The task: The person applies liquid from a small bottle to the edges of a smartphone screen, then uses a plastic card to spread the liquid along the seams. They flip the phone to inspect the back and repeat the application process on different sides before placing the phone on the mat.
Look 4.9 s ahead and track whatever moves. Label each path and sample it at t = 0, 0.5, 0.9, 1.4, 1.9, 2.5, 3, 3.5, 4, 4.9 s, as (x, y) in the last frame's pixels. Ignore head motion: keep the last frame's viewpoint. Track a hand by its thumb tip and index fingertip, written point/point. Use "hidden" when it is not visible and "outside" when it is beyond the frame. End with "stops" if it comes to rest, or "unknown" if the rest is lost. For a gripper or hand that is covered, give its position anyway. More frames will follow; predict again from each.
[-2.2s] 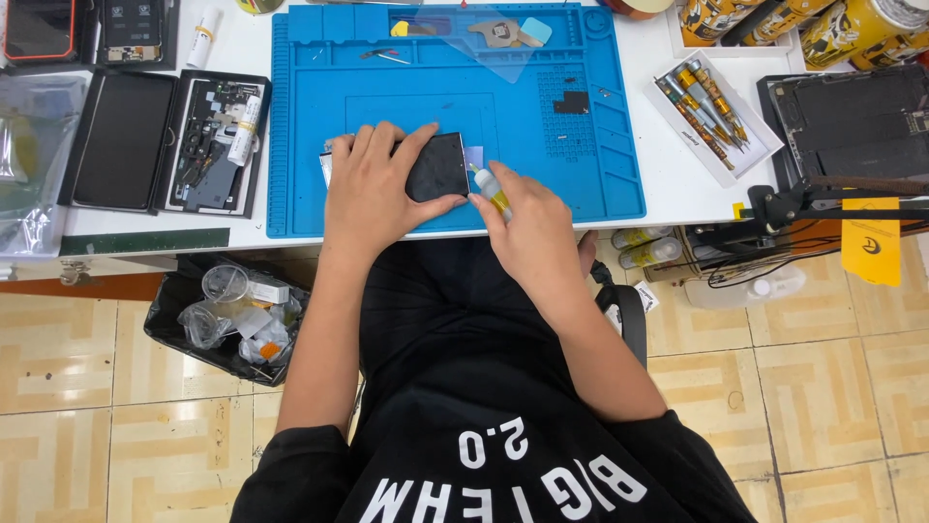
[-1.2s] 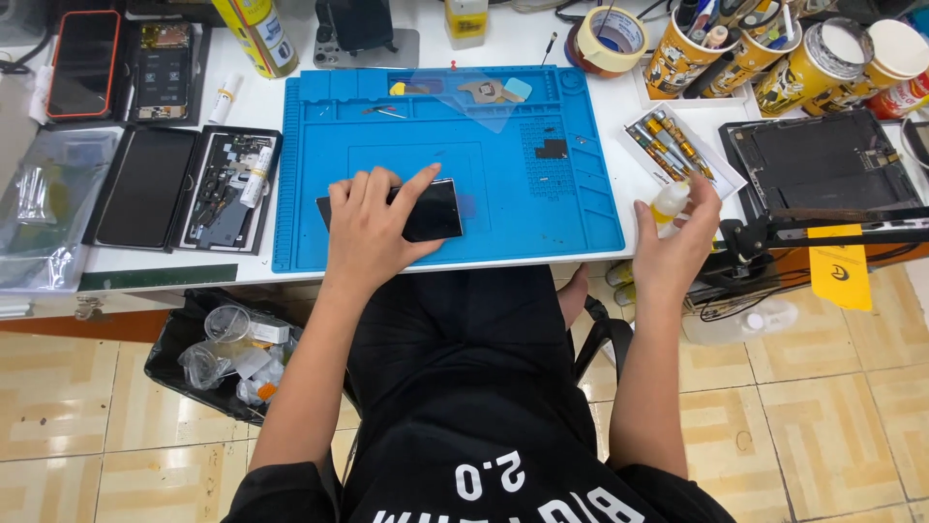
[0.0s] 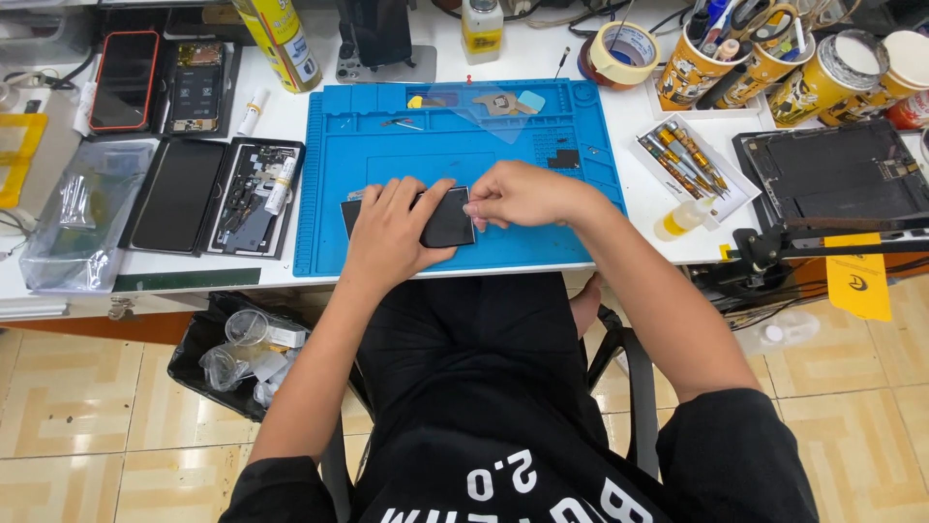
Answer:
thin purple plastic card: (478, 218) (470, 208) (474, 211) (469, 205) (472, 206) (471, 208) (469, 205) (465, 204) (466, 205) hidden
left hand: (461, 246)/(451, 181) (457, 241)/(443, 176) (460, 241)/(448, 176) (459, 240)/(441, 175) (460, 240)/(444, 179) (460, 244)/(442, 181) (458, 243)/(439, 181) (458, 241)/(437, 179) stops
right hand: (474, 208)/(478, 230) (471, 196)/(467, 218) (472, 200)/(478, 223) (465, 190)/(465, 213) (463, 191)/(469, 213) (464, 191)/(468, 213) (466, 187)/(469, 216) (460, 186)/(462, 211) (458, 186)/(467, 208) (454, 177)/(462, 205)

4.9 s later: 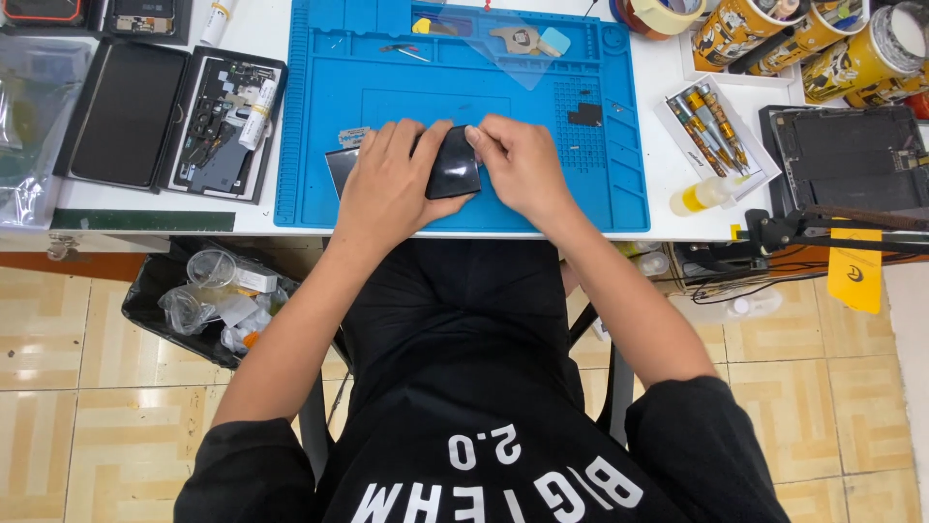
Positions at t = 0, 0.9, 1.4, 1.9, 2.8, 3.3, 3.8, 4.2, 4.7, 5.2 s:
thin purple plastic card: hidden (488, 167) (485, 162) (480, 156) (482, 159) (480, 156) (480, 154) (479, 150) (477, 151) hidden
right hand: (472, 125)/(478, 159) (493, 154)/(489, 175) (487, 144)/(478, 169) (483, 135)/(481, 161) (485, 136)/(479, 165) (481, 134)/(484, 159) (479, 131)/(481, 159) (479, 124)/(478, 154) (474, 126)/(477, 151) (484, 122)/(486, 162)

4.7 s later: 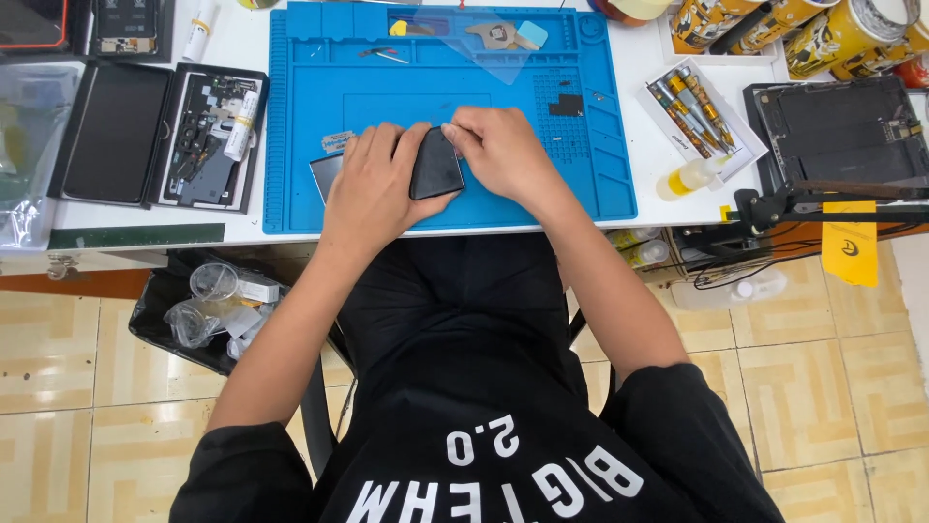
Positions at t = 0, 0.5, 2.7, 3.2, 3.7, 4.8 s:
black smartphone: (388, 173) (388, 169) (415, 162) (417, 159) (407, 166) (431, 141)
small needle-tip bottle with yellow label: (688, 177) (688, 177) (688, 177) (688, 177) (688, 177) (542, 198)
thin purple plastic card: (456, 148) hidden (362, 82) (371, 82) (342, 105) (354, 128)
left hand: (452, 192)/(426, 128) (449, 195)/(424, 125) (363, 133)/(409, 85) (365, 136)/(417, 83) (346, 146)/(384, 82) (429, 133)/(388, 97)

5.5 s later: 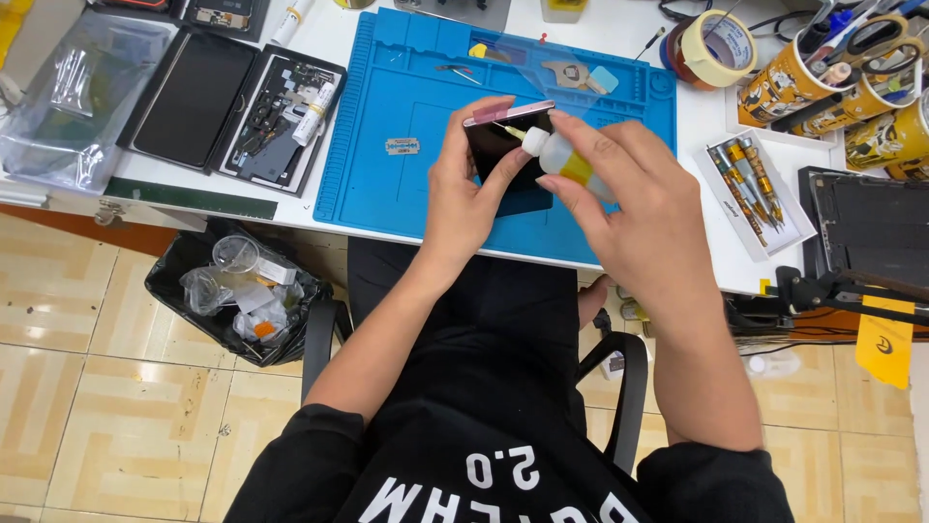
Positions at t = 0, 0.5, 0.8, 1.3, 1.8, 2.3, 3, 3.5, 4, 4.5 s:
black smartphone: (511, 157) (519, 157) (518, 157) (525, 160) (478, 193) stops
small needle-tip bottle with yellow label: (566, 161) (576, 156) (707, 191) (728, 219) stops
thin purple plastic card: (491, 113) (501, 107) (498, 104) (555, 95) (554, 196) (546, 202) (547, 197) stops
left hand: (527, 151)/(507, 104) (536, 151)/(516, 98) (529, 150)/(513, 108) (541, 157)/(552, 84) (513, 213)/(537, 179) (517, 241)/(539, 162) (527, 234)/(537, 167) (527, 235)/(535, 167) (526, 233)/(535, 167) (538, 240)/(529, 167)
right hand: (548, 177)/(557, 114) (562, 169)/(570, 109) (679, 192)/(726, 165) (710, 231)/(814, 222) (556, 192)/(554, 191) (552, 195)/(541, 203) (551, 185)/(544, 205) (551, 179)/(544, 202) (554, 175)/(547, 199) (544, 176)/(544, 201)

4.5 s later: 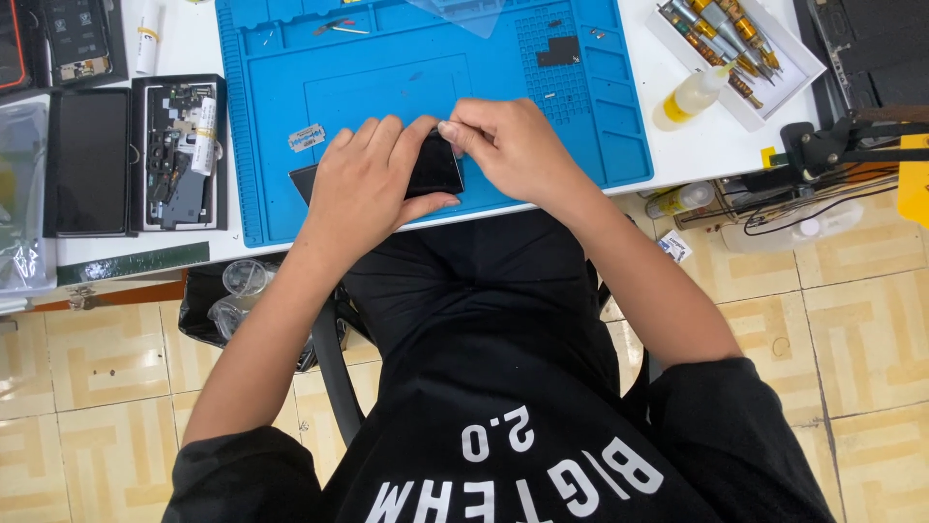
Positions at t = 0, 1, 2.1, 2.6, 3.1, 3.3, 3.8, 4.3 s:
left hand: (465, 201)/(425, 122) (451, 196)/(427, 122) (463, 200)/(420, 124) (463, 200)/(421, 124) (463, 199)/(420, 124) (463, 200)/(419, 123) (463, 200)/(417, 124) (465, 193)/(417, 140)
right hand: (443, 128)/(457, 154) (453, 123)/(449, 153) (441, 118)/(455, 145) (441, 119)/(458, 146) (436, 114)/(453, 141) (435, 114)/(453, 141) (431, 116)/(456, 137) (733, 134)/(767, 114)

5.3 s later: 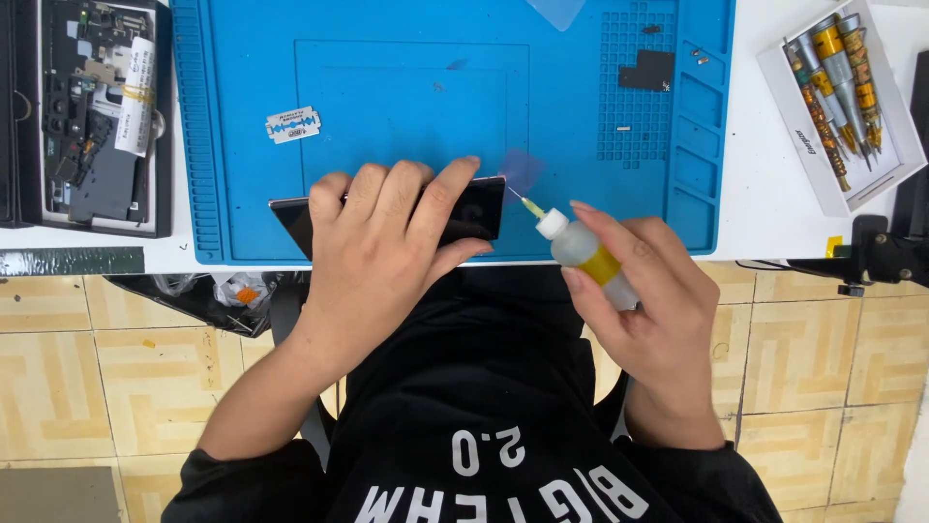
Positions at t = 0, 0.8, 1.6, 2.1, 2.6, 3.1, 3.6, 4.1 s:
black smartphone: (392, 215) (390, 223) (395, 234) (391, 260) (391, 267) (361, 213) (393, 219) (380, 186)
small needle-tip bottle with yellow label: (588, 257) (586, 257) (852, 231) (843, 250) stops
thin purple plastic card: (521, 169) (520, 175) (524, 183) (526, 226) (530, 249) (504, 251) (513, 263) (494, 254)
left hand: (503, 242)/(461, 157) (502, 250)/(459, 168) (503, 263)/(465, 180) (488, 271)/(484, 216) (380, 254)/(269, 214) (441, 176)/(283, 138) (430, 148)/(344, 134) (386, 117)/(268, 89)
right hand: (569, 265)/(584, 215) (568, 262)/(580, 211) (799, 214)/(911, 213) (524, 262)/(537, 200) (495, 248)/(494, 232) (480, 260)/(484, 233) (508, 265)/(515, 279) (501, 248)/(495, 254)

